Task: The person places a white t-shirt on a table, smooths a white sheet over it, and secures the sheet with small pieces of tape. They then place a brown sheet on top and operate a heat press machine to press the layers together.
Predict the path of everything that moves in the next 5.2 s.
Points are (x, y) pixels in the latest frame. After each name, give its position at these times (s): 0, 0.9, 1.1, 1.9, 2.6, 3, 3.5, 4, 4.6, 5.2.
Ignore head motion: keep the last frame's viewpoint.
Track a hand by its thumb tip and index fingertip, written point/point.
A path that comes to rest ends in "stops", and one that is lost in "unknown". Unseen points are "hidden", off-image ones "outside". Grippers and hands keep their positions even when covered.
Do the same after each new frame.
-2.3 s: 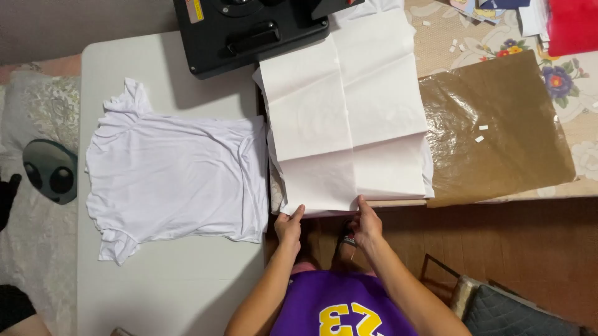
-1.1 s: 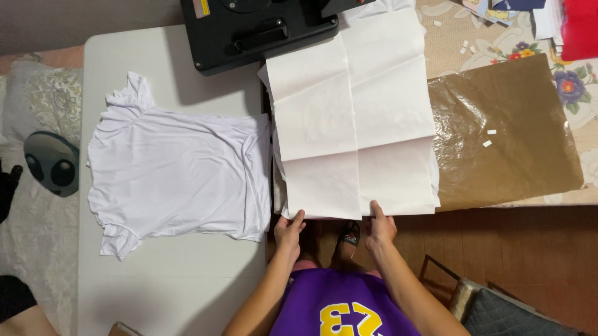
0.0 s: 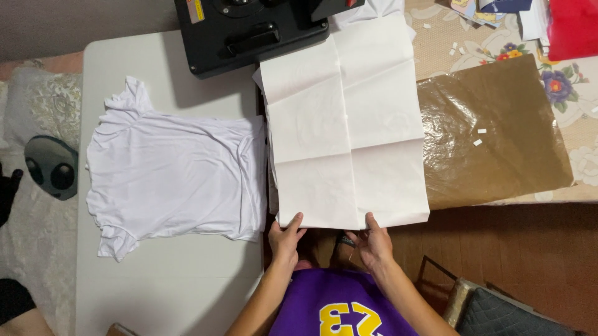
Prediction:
large creased white paper sheet: (346, 126) (344, 128) (342, 126) (342, 123) (342, 117) (343, 115) (344, 116) (338, 112) (338, 109) (357, 111)
left hand: (303, 211)/(289, 214) (295, 207)/(280, 209) (296, 206)/(282, 208) (297, 208)/(269, 207) (351, 197)/(343, 170) (351, 198)/(347, 170) (349, 195)/(346, 168) (341, 190)/(340, 178) (344, 143)/(342, 122) (354, 138)/(347, 121)
right hand: (368, 212)/(370, 216) (364, 210)/(369, 209) (363, 208)/(367, 208) (353, 207)/(362, 210) (354, 201)/(361, 205) (355, 202)/(363, 206) (358, 211)/(370, 231) (342, 152)/(339, 139) (350, 158)/(353, 136) (360, 162)/(358, 135)

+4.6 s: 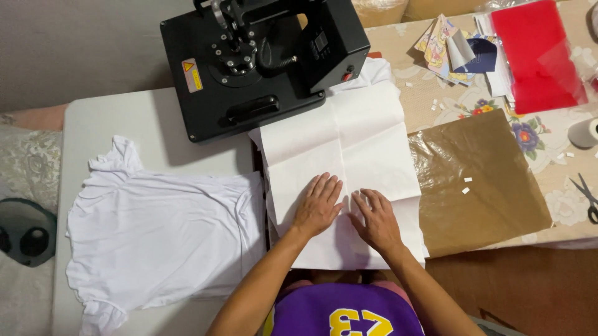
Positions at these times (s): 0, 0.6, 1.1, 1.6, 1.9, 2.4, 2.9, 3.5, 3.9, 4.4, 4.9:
small white tape piece: (465, 190) (465, 190) (465, 190) (465, 189) (471, 191) (515, 224) (562, 249) (545, 240) (558, 248) (575, 242) (583, 243)
left hand: (345, 204)/(342, 182) (354, 197)/(345, 179) (374, 202)/(377, 187) (430, 236)/(433, 231) (439, 233)/(437, 232) (503, 231)/(499, 229) (546, 249)/(543, 253) (538, 244)/(532, 251) (546, 245)/(539, 252) (577, 254)/(565, 249) (586, 245)/(572, 244)
right hand: (350, 214)/(352, 194) (361, 219)/(357, 194) (471, 207)/(479, 198) (462, 192)/(464, 187) (464, 194)/(468, 197) (529, 228)/(554, 219) (584, 266)/outside (559, 259)/(558, 243) (571, 259)/(572, 250) (580, 255)/(583, 244) (577, 249)/(585, 243)

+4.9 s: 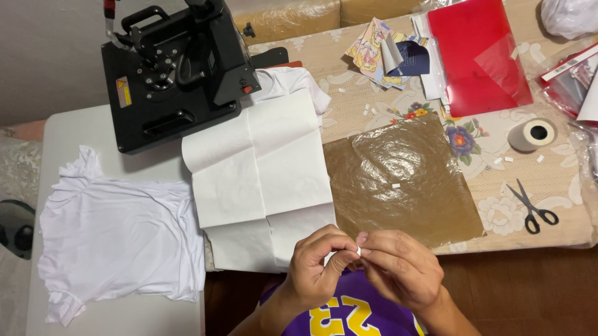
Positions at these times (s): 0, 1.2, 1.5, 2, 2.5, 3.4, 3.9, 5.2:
small white tape piece: (359, 251) (408, 260) (388, 242) (293, 229) (256, 202) (266, 183) (265, 183) hidden
left hand: (354, 254)/(358, 252) (350, 112)/(353, 106) (358, 149)/(359, 144) (294, 236)/(296, 230) (255, 204)/(256, 199) (263, 182)/(266, 180) (263, 184)/(266, 182) (255, 184)/(254, 181)
right hand: (361, 257)/(363, 251) (415, 263)/(410, 258) (396, 244)/(391, 241) (300, 231)/(290, 231) (258, 221)/(254, 204) (255, 217)/(259, 193) (253, 216)/(258, 192) (275, 213)/(286, 196)

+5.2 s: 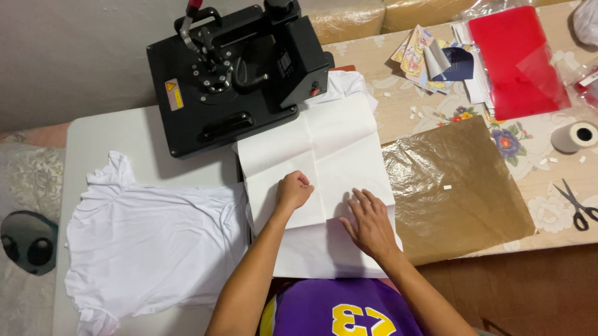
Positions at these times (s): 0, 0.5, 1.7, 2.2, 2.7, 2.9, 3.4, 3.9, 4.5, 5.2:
small white tape piece: (448, 188) (448, 188) (409, 227) (388, 256) (355, 271) (357, 275) (364, 269) (400, 256) (488, 239) (462, 232)
left hand: (310, 190)/(308, 187) (358, 224)/(354, 223) (422, 236)/(421, 232) (386, 268)/(390, 266) (352, 282)/(357, 286) (353, 290)/(359, 283) (362, 277)/(367, 280) (407, 259)/(406, 263) (412, 141)/(414, 143) (426, 201)/(431, 200)
right hand: (340, 219)/(348, 201) (443, 204)/(449, 195) (431, 226)/(426, 226) (400, 269)/(401, 267) (372, 287)/(360, 286) (368, 284)/(361, 278) (375, 276)/(370, 269) (407, 266)/(413, 254) (507, 237)/(501, 233) (476, 238)/(470, 231)

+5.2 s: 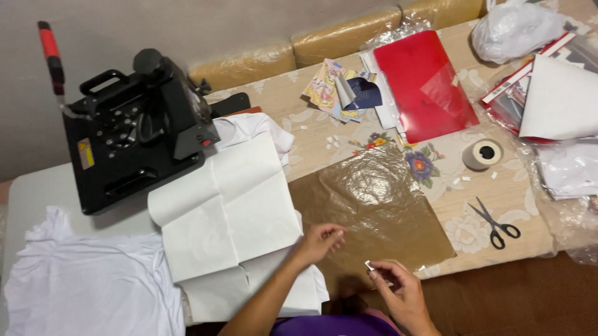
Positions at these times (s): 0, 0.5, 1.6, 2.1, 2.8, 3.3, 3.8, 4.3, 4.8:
small white tape piece: (369, 265) (263, 311) (248, 272) (250, 267) (253, 262) (253, 262) (248, 267) hidden hidden
left hand: (340, 234)/(347, 232) (263, 312)/(266, 310) (246, 273)/(246, 271) (250, 270)/(250, 268) (253, 266)/(253, 266) (252, 266)/(253, 267) (248, 270)/(241, 271) (249, 270)/(241, 271) (241, 280)/(237, 278)
right hand: (372, 275)/(368, 266) (268, 315)/(264, 301) (254, 305)/(251, 279) (273, 285)/(288, 261) (274, 284)/(291, 259) (274, 284)/(291, 260) (275, 284)/(292, 259) (280, 287)/(295, 263) (283, 291)/(299, 271)

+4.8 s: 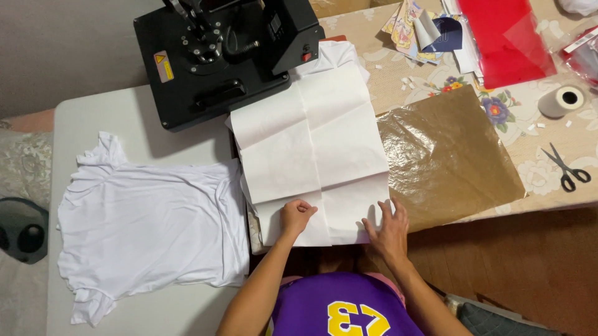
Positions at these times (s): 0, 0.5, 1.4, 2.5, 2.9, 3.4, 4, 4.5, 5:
left hand: (315, 211)/(310, 210) (289, 214)/(282, 202) (253, 215)/(251, 207) (252, 206)/(253, 211) (255, 210)/(253, 216) (256, 212)/(255, 217) (257, 212)/(258, 216) (258, 212)/(260, 213) (262, 228)/(263, 221)
right hand: (363, 220)/(378, 202) (375, 236)/(391, 219) (365, 246)/(378, 226) (356, 250)/(367, 231) (315, 255)/(316, 236) (269, 260)/(260, 251) (268, 255)/(268, 250) stops

